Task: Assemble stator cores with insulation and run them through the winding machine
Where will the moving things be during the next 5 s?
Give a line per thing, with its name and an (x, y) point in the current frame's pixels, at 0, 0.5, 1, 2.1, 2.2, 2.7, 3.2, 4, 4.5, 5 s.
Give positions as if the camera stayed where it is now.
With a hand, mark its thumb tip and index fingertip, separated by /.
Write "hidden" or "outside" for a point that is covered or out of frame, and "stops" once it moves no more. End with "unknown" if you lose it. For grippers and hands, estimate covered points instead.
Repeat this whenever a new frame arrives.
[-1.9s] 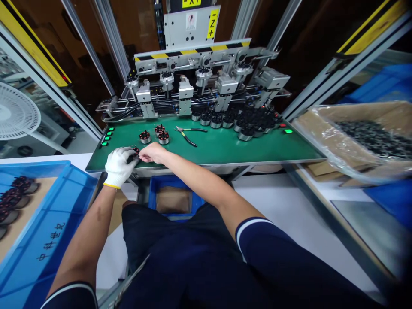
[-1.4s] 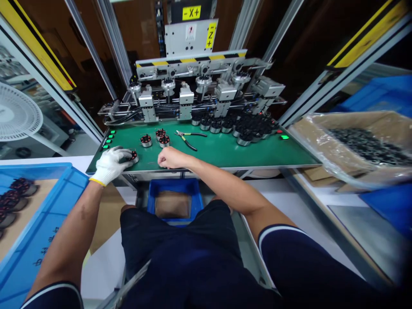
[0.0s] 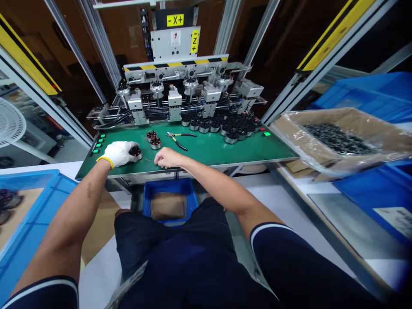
copper-wound stator: (155, 142) (152, 148) (153, 152) (141, 153) stops
copper-wound stator: (151, 136) (151, 136) (151, 136) (154, 140) (156, 141) (152, 134) (146, 152) (130, 202) (125, 210) outside
yellow and black wire cutters: (176, 138) (176, 138) (176, 138) (176, 138) (176, 138) (174, 137) (181, 141) (174, 208) (177, 202) (167, 208)
left hand: (139, 157)/(136, 147) (153, 153)/(154, 149) (157, 154)/(152, 153) (153, 147)/(156, 132) (155, 149)/(158, 136) (157, 143)/(154, 131) unknown
right hand: (155, 163)/(157, 162) (152, 144)/(155, 149) (169, 163)/(164, 163) (153, 145)/(156, 147) (156, 148)/(159, 149) (172, 147)/(175, 132) (181, 144)/(180, 140) (177, 234)/(163, 202) (179, 223)/(170, 201) (171, 222)/(165, 208)

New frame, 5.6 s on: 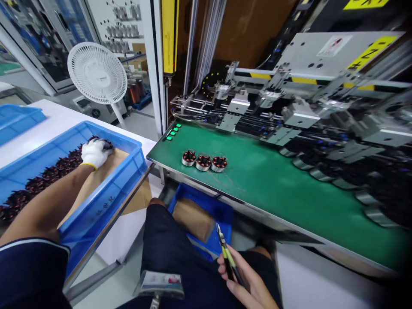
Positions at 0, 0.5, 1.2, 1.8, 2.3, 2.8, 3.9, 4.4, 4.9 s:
copper-wound stator: (189, 159) (189, 159) (189, 159) (171, 160) (191, 228) (190, 235) hidden (94, 154) hidden
yellow and black wire cutters: (225, 251) (216, 250) (216, 259) (241, 270) (237, 273) (240, 276) (228, 256) (228, 251) (227, 266)
right hand: (228, 276)/(218, 246) (217, 274)/(208, 243) (216, 293)/(205, 245) (233, 304)/(227, 248) outside/(223, 249) outside/(225, 254) (229, 281)/(217, 245) (229, 272)/(220, 242) (227, 295)/(214, 247)

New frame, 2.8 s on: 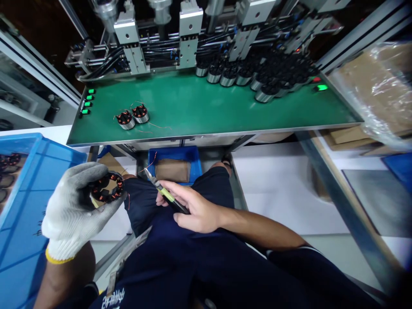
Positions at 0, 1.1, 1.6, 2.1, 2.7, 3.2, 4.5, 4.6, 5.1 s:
copper-wound stator: (107, 189) hidden (2, 175) hidden hidden hidden hidden hidden hidden
copper-wound stator: (126, 120) (126, 120) (126, 120) (126, 120) (107, 150) (115, 177) outside outside hidden
yellow and black wire cutters: (165, 191) (173, 183) (177, 180) (173, 189) (177, 191) (171, 192) (176, 182) (176, 183) (176, 189)
right hand: (174, 220)/(153, 184) (175, 198)/(166, 181) (177, 192)/(173, 177) (175, 207)/(163, 184) (182, 217)/(167, 180) (178, 221)/(160, 184) (178, 198)/(169, 179) (178, 198)/(170, 179) (181, 209)/(167, 181)

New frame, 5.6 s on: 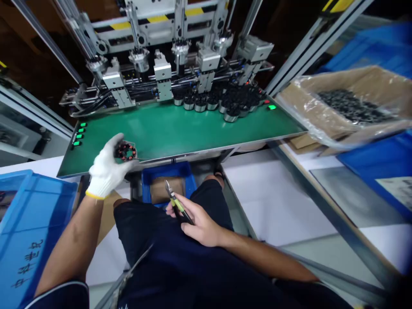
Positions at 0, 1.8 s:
copper-wound stator: (126, 152) outside
yellow and black wire cutters: (176, 203) (163, 200)
left hand: (137, 159)/(121, 136) outside
right hand: (181, 229)/(168, 194) (168, 213)/(158, 198)

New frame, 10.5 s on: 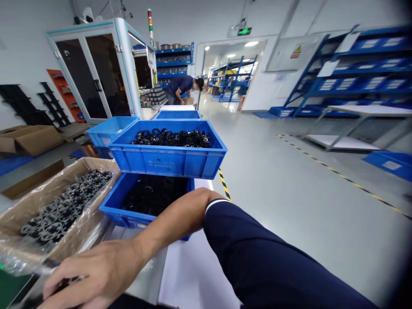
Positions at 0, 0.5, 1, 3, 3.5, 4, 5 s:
bare steel stator core: hidden outside outside (110, 255) outside outside outside
black plastic insulation cap: (68, 284) (49, 300) outside hidden hidden hidden hidden
black plastic insulation cap: hidden hidden hidden hidden hidden (140, 126) outside
right hand: outside/(42, 308) outside/(36, 287) outside unknown

